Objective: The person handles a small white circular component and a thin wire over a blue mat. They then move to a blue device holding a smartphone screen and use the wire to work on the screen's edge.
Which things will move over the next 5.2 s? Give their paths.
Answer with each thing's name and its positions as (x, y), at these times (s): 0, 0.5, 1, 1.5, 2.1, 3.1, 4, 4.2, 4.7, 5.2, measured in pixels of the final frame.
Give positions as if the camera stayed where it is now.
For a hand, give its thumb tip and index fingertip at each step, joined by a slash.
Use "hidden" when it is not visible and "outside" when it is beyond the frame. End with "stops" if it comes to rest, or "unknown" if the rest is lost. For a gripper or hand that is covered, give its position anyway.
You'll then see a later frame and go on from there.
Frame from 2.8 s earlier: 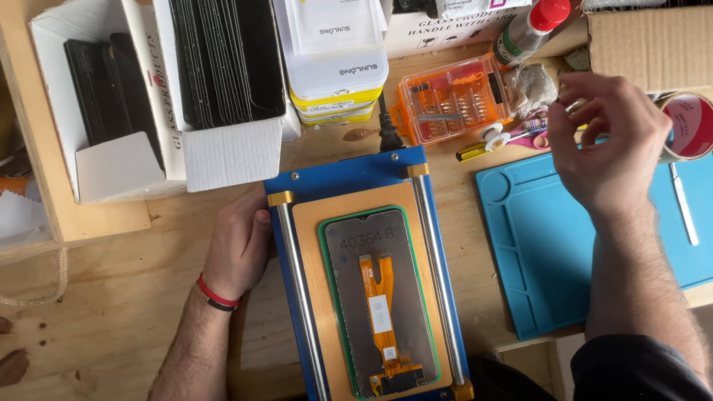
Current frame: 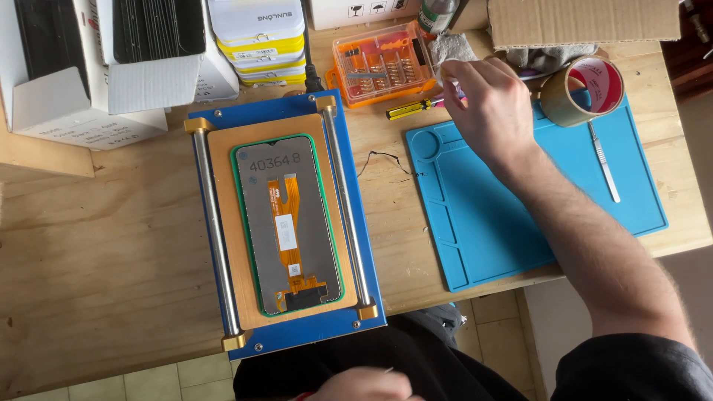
small white wire spool: (455, 87) (496, 237) (483, 217) stops
slim metal wire handle: (362, 75) (362, 75) (362, 75) (366, 77) (503, 284) (483, 248) (481, 243) (481, 242) (485, 248) (494, 263)
small metal screw: hidden hidden hidden hidden hidden hidden (487, 243) (491, 224) (499, 179) (507, 136)
left hand: outside (494, 270)/(462, 205) (493, 300)/(486, 283) (487, 309)/(481, 293) (500, 276)/(499, 272) (478, 249)/(476, 246) (467, 245)/(471, 241) (466, 246)/(471, 240) (484, 247)/(474, 250) (484, 258)/(482, 264)
right hand: (451, 79)/(450, 73) (506, 241)/(510, 248) (496, 137)/(491, 129) (384, 75)/(387, 69) (511, 284)/(515, 287) (490, 252)/(488, 245) (486, 245)/(487, 239) (493, 242)/(493, 231) (535, 193)/(532, 190) (486, 141)/(485, 141)

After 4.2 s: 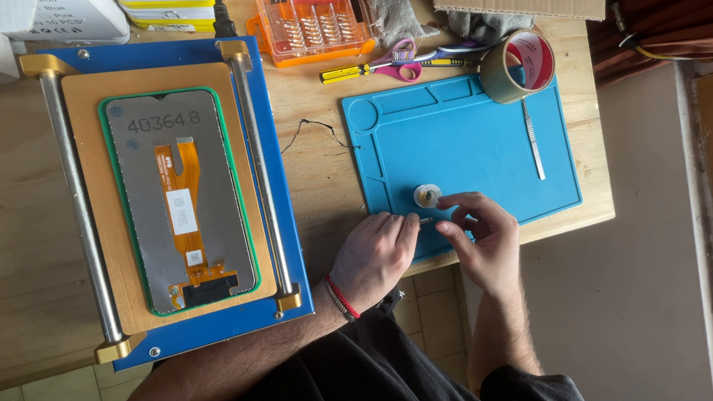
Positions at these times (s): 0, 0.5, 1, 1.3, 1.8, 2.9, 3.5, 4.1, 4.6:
slim metal wire handle: (424, 221) (428, 227) (436, 243) (394, 207) (419, 194) (407, 200) (386, 179) (393, 184) (398, 167)
small metal screw: (435, 202) (444, 155) (453, 109) (486, 128) (486, 128) (486, 128) (486, 128) (486, 128) hidden
left hand: (410, 224)/(415, 218) (428, 226)/(417, 229) (427, 237)/(425, 243) (433, 218)/(413, 208) (454, 193)/(425, 211) (443, 194)/(414, 221) (425, 168)/(394, 198) (432, 170)/(397, 201) (441, 169)/(404, 187)
right hand: (436, 221)/(437, 209) (478, 169)/(475, 166) (432, 113)/(431, 113) (455, 177)/(458, 175) (469, 188)/(472, 184) (442, 190)/(440, 193) (447, 166)/(443, 166) (452, 165)/(445, 172) (457, 161)/(454, 163)

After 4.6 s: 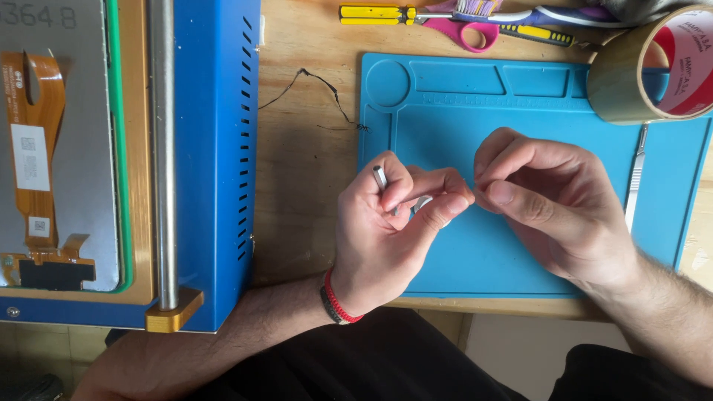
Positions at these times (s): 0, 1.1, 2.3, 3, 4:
slim metal wire handle: (381, 178) (376, 182) (365, 181) stops
left hand: (462, 198)/(396, 207) (457, 199)/(388, 209) (448, 191)/(378, 207) stops
right hand: (496, 192)/(490, 194) (494, 190)/(469, 186) (477, 183)/(475, 175) (472, 186)/(469, 173) (475, 187)/(474, 175)

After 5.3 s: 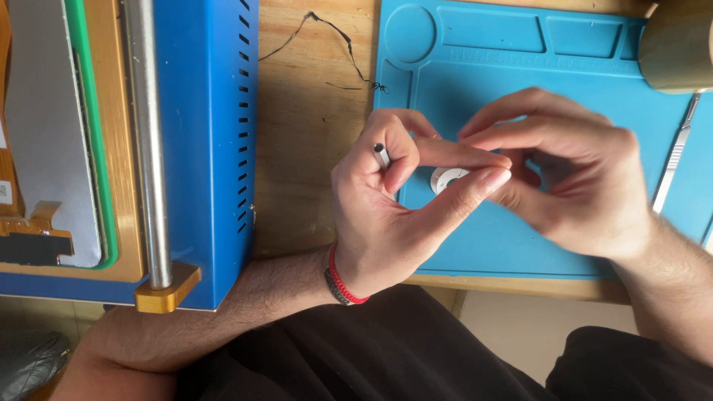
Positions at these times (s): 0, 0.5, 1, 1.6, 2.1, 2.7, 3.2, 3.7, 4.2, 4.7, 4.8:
slim metal wire handle: (382, 156) (411, 165) (429, 194) (437, 193) (440, 188) (443, 182) (431, 180) (430, 181) (437, 207) (443, 203) (445, 202)
small metal screw: hidden hidden (607, 119) (607, 119) (607, 119) (607, 119) (607, 119) (523, 166) (449, 209) (456, 205) (458, 203)
left hand: (497, 170)/(401, 186) (426, 196)/(426, 198) (423, 189)/(430, 185) (425, 186)/(448, 184) (433, 193)/(457, 189) (432, 181)/(439, 171) (418, 174)/(427, 172) (426, 176)/(428, 176) (444, 203)/(438, 207) (446, 203)/(441, 202) (449, 203)/(443, 201)
right hand: (474, 181)/(471, 141) (506, 153)/(504, 134) (474, 191)/(477, 179) (461, 205)/(468, 201) (461, 208)/(462, 202) (485, 204)/(473, 137) (608, 95)/(657, 82) (583, 109)/(582, 99) (467, 209)/(457, 197) (469, 204)/(461, 190) (470, 200)/(466, 190)

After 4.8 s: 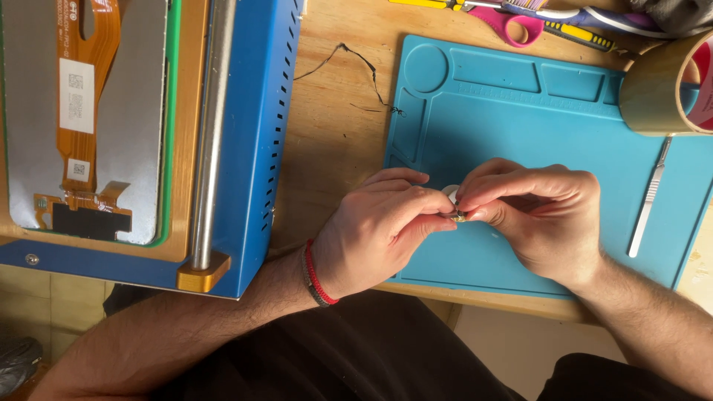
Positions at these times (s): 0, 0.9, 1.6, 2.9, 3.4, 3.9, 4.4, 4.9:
slim metal wire handle: (449, 215) (436, 216) (467, 214) (477, 207) (482, 204) (483, 207) (483, 212) (481, 218)
small metal screw: (460, 216) (459, 212) (482, 215) hidden (500, 203) hidden hidden hidden
left hand: (452, 216)/(447, 214) (449, 221)/(416, 208) (476, 214)/(471, 204) (489, 210)/(489, 190) (476, 206)/(473, 208) (467, 206)/(465, 221) (483, 203)/(482, 206) (483, 191)/(469, 212)
right hand: (471, 214)/(468, 206) (471, 216)/(464, 209) (491, 214)/(485, 214) (510, 209)/(503, 215) (519, 202)/(500, 203) (513, 201)/(498, 208) (507, 206)/(497, 218) (496, 217)/(495, 223)

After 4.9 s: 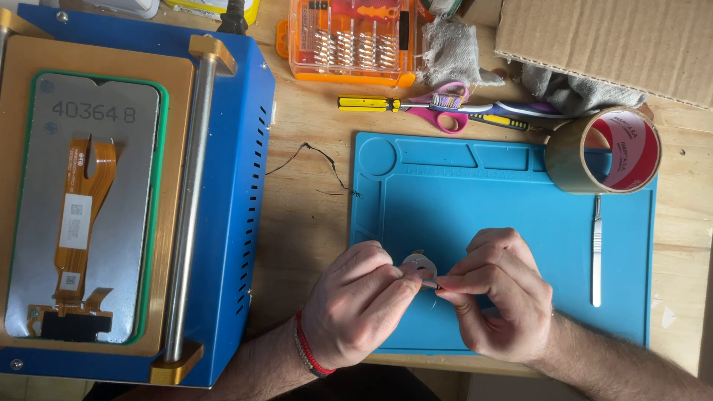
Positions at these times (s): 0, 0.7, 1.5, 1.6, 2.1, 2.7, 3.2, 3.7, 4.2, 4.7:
small white wire spool: (419, 268) (419, 268) (419, 268) (419, 268) (419, 268) (419, 268) (410, 252) (383, 234) (382, 233) (375, 317)
slim metal wire handle: (429, 284) (441, 269) (443, 279) (442, 281) (505, 241) (513, 217) (509, 212) (505, 208) (502, 204) (466, 280)
small metal screw: hidden (459, 268) (456, 279) (455, 281) (526, 254) (539, 216) hidden hidden hidden hidden
thin cutting wire: hidden hidden hidden hidden hidden hidden hidden (463, 222) (451, 213) (362, 250)
left hand: (425, 261)/(416, 280) (428, 266)/(430, 261) (435, 272)/(428, 280) (435, 275)/(429, 278) (451, 296)/(422, 227) (488, 268)/(468, 229) (436, 243)/(440, 232) (403, 228)/(405, 213) (401, 225)/(403, 216) (367, 359)/(388, 339)
right hand: (444, 282)/(445, 287) (461, 266)/(466, 265) (460, 280)/(462, 277) (461, 280)/(458, 273) (498, 255)/(518, 248) (525, 223)/(529, 214) (580, 243)/(564, 242) (532, 208)/(517, 221) (515, 196)/(499, 208) (466, 286)/(462, 277)

